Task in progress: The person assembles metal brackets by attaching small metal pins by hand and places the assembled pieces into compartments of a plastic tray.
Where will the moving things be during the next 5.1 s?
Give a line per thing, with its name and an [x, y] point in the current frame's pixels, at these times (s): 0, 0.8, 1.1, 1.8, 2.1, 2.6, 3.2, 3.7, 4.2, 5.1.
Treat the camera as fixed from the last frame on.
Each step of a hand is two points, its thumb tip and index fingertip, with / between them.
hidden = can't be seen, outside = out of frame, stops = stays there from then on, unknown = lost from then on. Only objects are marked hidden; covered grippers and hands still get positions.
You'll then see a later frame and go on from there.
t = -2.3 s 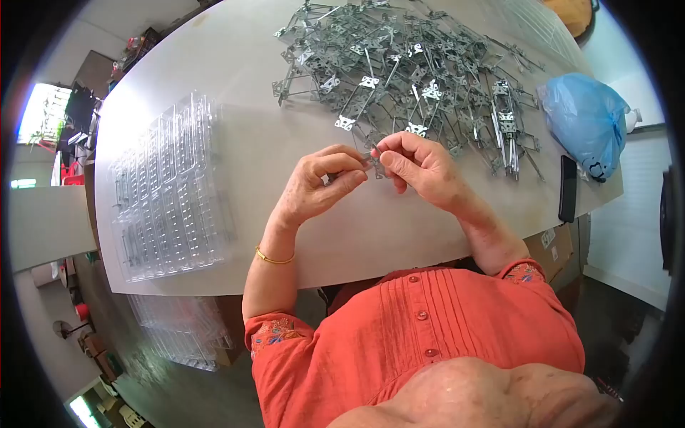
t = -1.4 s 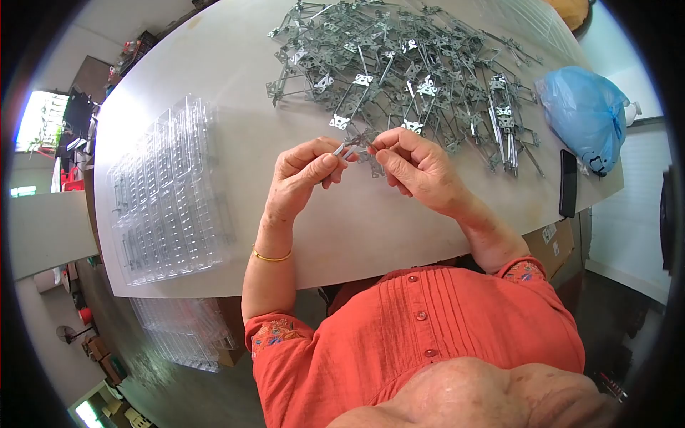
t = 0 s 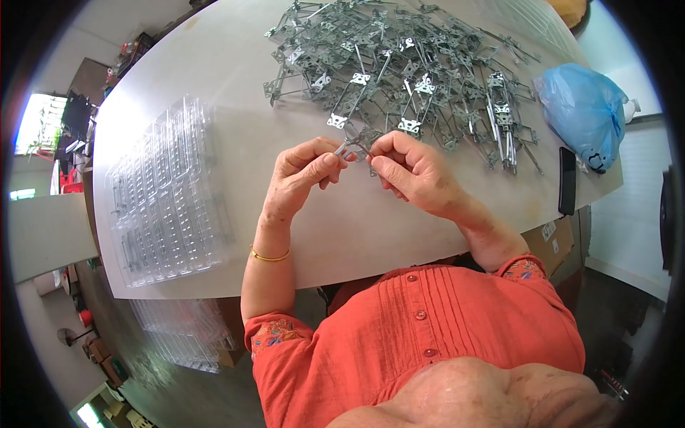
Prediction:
metal bracket with two rods: [345, 151] [351, 161] [347, 165] [345, 163] [354, 165] [359, 149] [358, 157] [347, 135] [155, 222] [135, 263]
thin metal pin tool: [366, 151] [370, 155] [370, 155] [383, 136] [388, 133] [406, 125] [409, 125] [401, 138] [349, 211] [339, 209]
left hand: [333, 154]/[343, 163] [348, 168]/[351, 173] [347, 174]/[349, 174] [353, 174]/[349, 170] [354, 177]/[351, 171] [321, 146]/[333, 138] [329, 157]/[337, 151] [310, 144]/[316, 139] [145, 218]/[146, 212] [132, 260]/[132, 262]
right hand: [377, 160]/[371, 161] [377, 157]/[373, 163] [376, 157]/[370, 162] [387, 147]/[377, 143] [391, 143]/[382, 139] [408, 138]/[398, 132] [408, 141]/[399, 135] [402, 152]/[394, 145] [352, 217]/[351, 212] [345, 216]/[345, 211]

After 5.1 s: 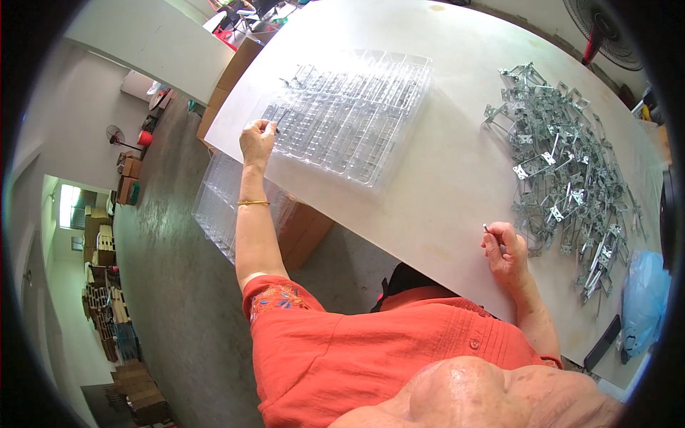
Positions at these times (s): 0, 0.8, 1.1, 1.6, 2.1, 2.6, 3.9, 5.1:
thin metal pin tool: [487, 229] [487, 230] [487, 231] [482, 238] [481, 256] [483, 260] [556, 174] [555, 175]
left hand: [273, 123]/[270, 125] [274, 126]/[270, 130] [272, 125]/[269, 123] [386, 113]/[386, 108] [538, 180]/[529, 163] [541, 174]/[529, 157] [518, 153]/[528, 153] [521, 174]/[528, 165]
right hand: [486, 237]/[490, 233] [487, 237]/[491, 234] [486, 238]/[489, 234] [482, 245]/[487, 241] [485, 265]/[490, 262] [487, 268]/[492, 265] [558, 189]/[561, 185] [556, 181]/[559, 172]

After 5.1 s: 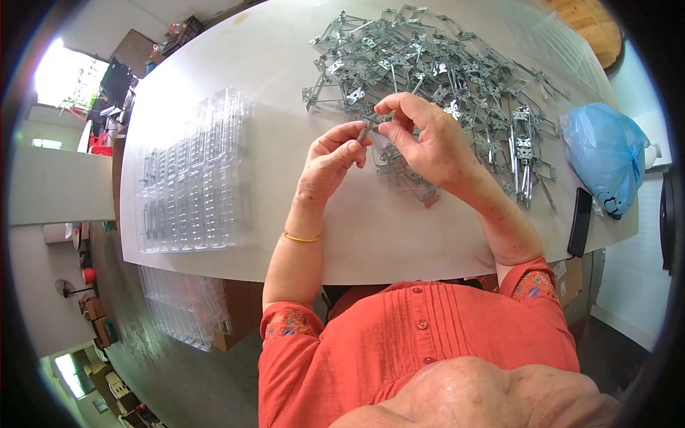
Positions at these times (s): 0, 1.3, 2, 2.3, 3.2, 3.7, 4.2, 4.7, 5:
metal bracket with two rods: [362, 136] [349, 139] [364, 137] [369, 141] [375, 162] [352, 143] [357, 146] [369, 155] [351, 138]
thin metal pin tool: [383, 121] [381, 116] [378, 122] [379, 123] [387, 115] [391, 111] [374, 129] [373, 133] [380, 128]
left hand: [352, 142]/[362, 124] [334, 139]/[355, 126] [350, 151]/[361, 132] [353, 154]/[366, 133] [373, 168]/[378, 152] [338, 139]/[362, 132] [347, 146]/[364, 132] [367, 162]/[377, 142] [346, 142]/[359, 121]
right hand: [388, 125]/[387, 113] [388, 123]/[390, 125] [386, 125]/[383, 128] [385, 121]/[380, 134] [387, 128]/[398, 137] [397, 115]/[402, 115] [387, 135]/[386, 137] [384, 138]/[385, 142] [391, 132]/[393, 134]

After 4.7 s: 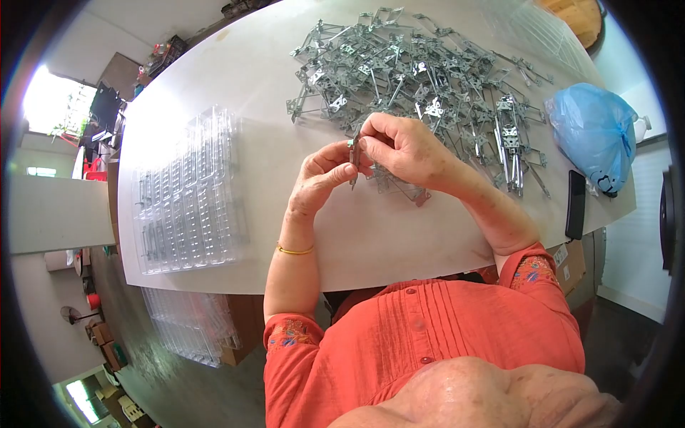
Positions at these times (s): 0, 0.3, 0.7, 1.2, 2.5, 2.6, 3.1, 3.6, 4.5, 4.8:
metal bracket with two rods: [354, 160] [336, 146] [324, 136] [330, 139] [342, 145] [343, 144] [356, 144] [362, 151] [338, 144] [340, 143]
thin metal pin tool: [356, 139] [362, 133] [356, 131] [357, 113] [359, 125] [359, 125] [368, 123] [365, 141] [362, 124] [364, 123]
left hand: [353, 168]/[362, 147] [331, 150]/[342, 128] [323, 148]/[323, 120] [329, 156]/[329, 118] [327, 146]/[345, 154] [328, 146]/[346, 152] [346, 154]/[359, 158] [358, 160]/[366, 165] [324, 145]/[342, 153] [327, 146]/[345, 150]
right hand: [367, 143]/[369, 147] [373, 136]/[376, 138] [364, 131]/[363, 136] [363, 117]/[362, 120] [368, 128]/[369, 126] [369, 127]/[370, 124] [365, 129]/[360, 124] [371, 132]/[378, 131] [372, 128]/[375, 129] [375, 126]/[376, 129]

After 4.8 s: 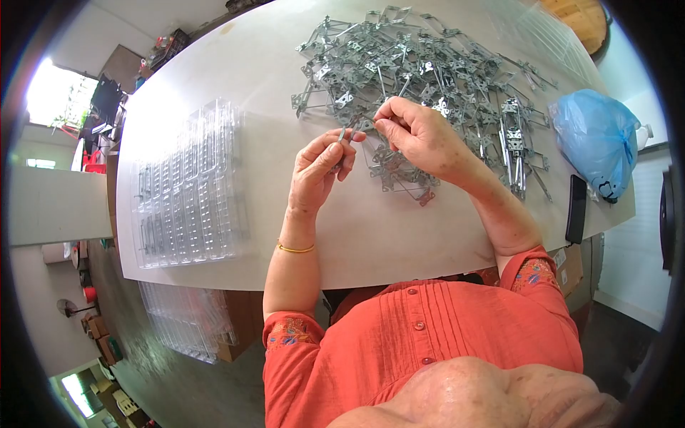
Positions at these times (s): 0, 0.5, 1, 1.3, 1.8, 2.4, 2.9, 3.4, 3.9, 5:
metal bracket with two rods: [347, 139] [364, 143] [359, 150] [347, 140] [357, 140] [361, 137] [342, 138] [339, 147] [340, 153] [366, 155]
thin metal pin tool: [371, 120] [375, 124] [385, 104] [368, 129] [371, 130] [369, 110] [355, 136] [342, 152] [363, 117] [368, 111]
left hand: [333, 142]/[352, 146] [352, 153]/[365, 160] [348, 152]/[365, 155] [333, 141]/[352, 142] [348, 150]/[362, 150] [348, 154]/[360, 158] [331, 144]/[335, 133] [338, 146]/[335, 143] [344, 153]/[346, 146] [370, 165]/[371, 154]
right hand: [382, 124]/[384, 127] [382, 121]/[375, 129] [387, 108]/[391, 117] [379, 130]/[379, 134] [376, 133]/[375, 140] [380, 117]/[374, 119] [368, 143]/[365, 135] [355, 155]/[349, 148] [376, 117]/[366, 115] [374, 119]/[366, 119]

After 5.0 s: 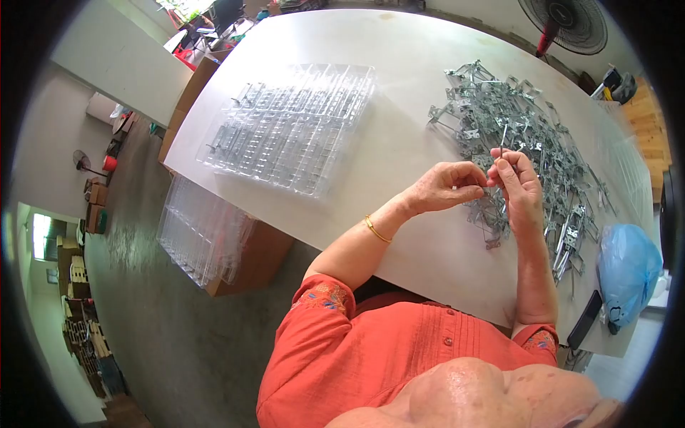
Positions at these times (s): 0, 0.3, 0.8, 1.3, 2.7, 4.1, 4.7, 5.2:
metal bracket with two rods: [482, 184] [479, 182] [487, 161] [445, 134] [255, 94] hidden hidden hidden
thin metal pin tool: [501, 154] [498, 157] [506, 156] [420, 221] [403, 234] [402, 253] stops
left hand: [481, 193]/[484, 185] [480, 190]/[482, 186] [468, 160]/[470, 158] [436, 129]/[440, 127] [257, 95]/[257, 97] [415, 112]/[415, 109] [431, 122]/[423, 119] [439, 123]/[426, 126]
right hand: [503, 162]/[496, 159] [499, 164]/[495, 160] [505, 164]/[506, 158] [422, 228]/[424, 221] [409, 239]/[408, 229] [412, 256]/[416, 253] stops

